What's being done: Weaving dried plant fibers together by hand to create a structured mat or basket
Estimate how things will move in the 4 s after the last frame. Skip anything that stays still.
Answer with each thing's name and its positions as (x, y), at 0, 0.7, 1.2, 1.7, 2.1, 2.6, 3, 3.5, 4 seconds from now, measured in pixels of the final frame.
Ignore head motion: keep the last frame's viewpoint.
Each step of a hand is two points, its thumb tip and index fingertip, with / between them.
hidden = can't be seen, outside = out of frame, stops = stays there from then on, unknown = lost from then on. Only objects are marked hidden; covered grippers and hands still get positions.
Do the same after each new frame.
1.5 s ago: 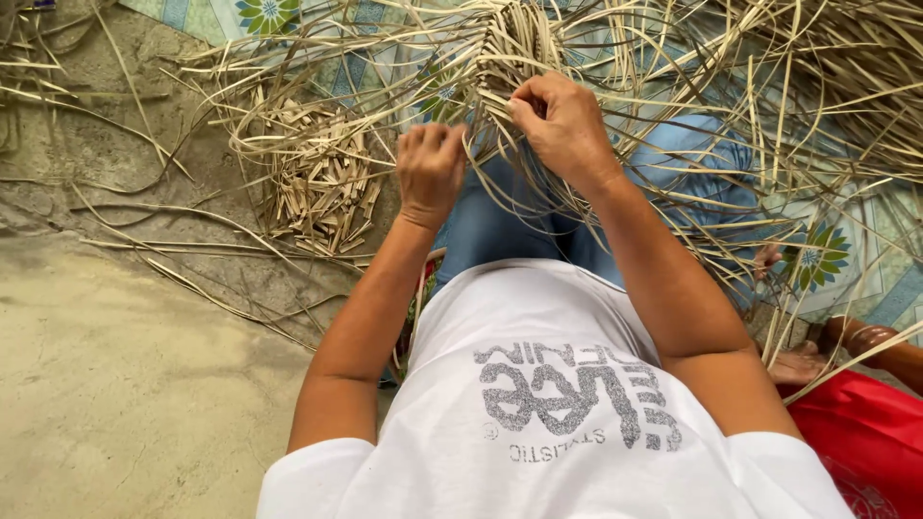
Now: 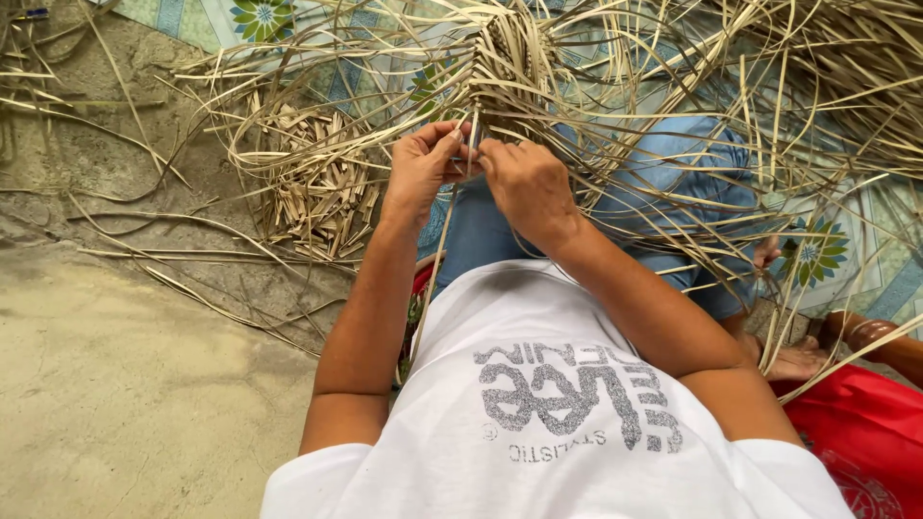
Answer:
partly woven dried fiber piece: (505, 65) (505, 63) (501, 58) (509, 51) (517, 53) (530, 54) (531, 49) (543, 53) (531, 42)
left hand: (456, 134)/(464, 129) (476, 134)/(462, 108) (471, 134)/(452, 100) (490, 159)/(482, 138) (496, 157)/(496, 152) (441, 122)/(447, 120) (449, 123)/(457, 117) (447, 126)/(455, 125) (457, 125)/(465, 126)
right hand: (485, 157)/(483, 147) (475, 163)/(467, 161) (462, 145)/(459, 154) (485, 135)/(483, 131) (507, 123)/(507, 120) (608, 60)/outside (518, 122)/(532, 84) (703, 1)/(689, 26) (531, 126)/(530, 75)

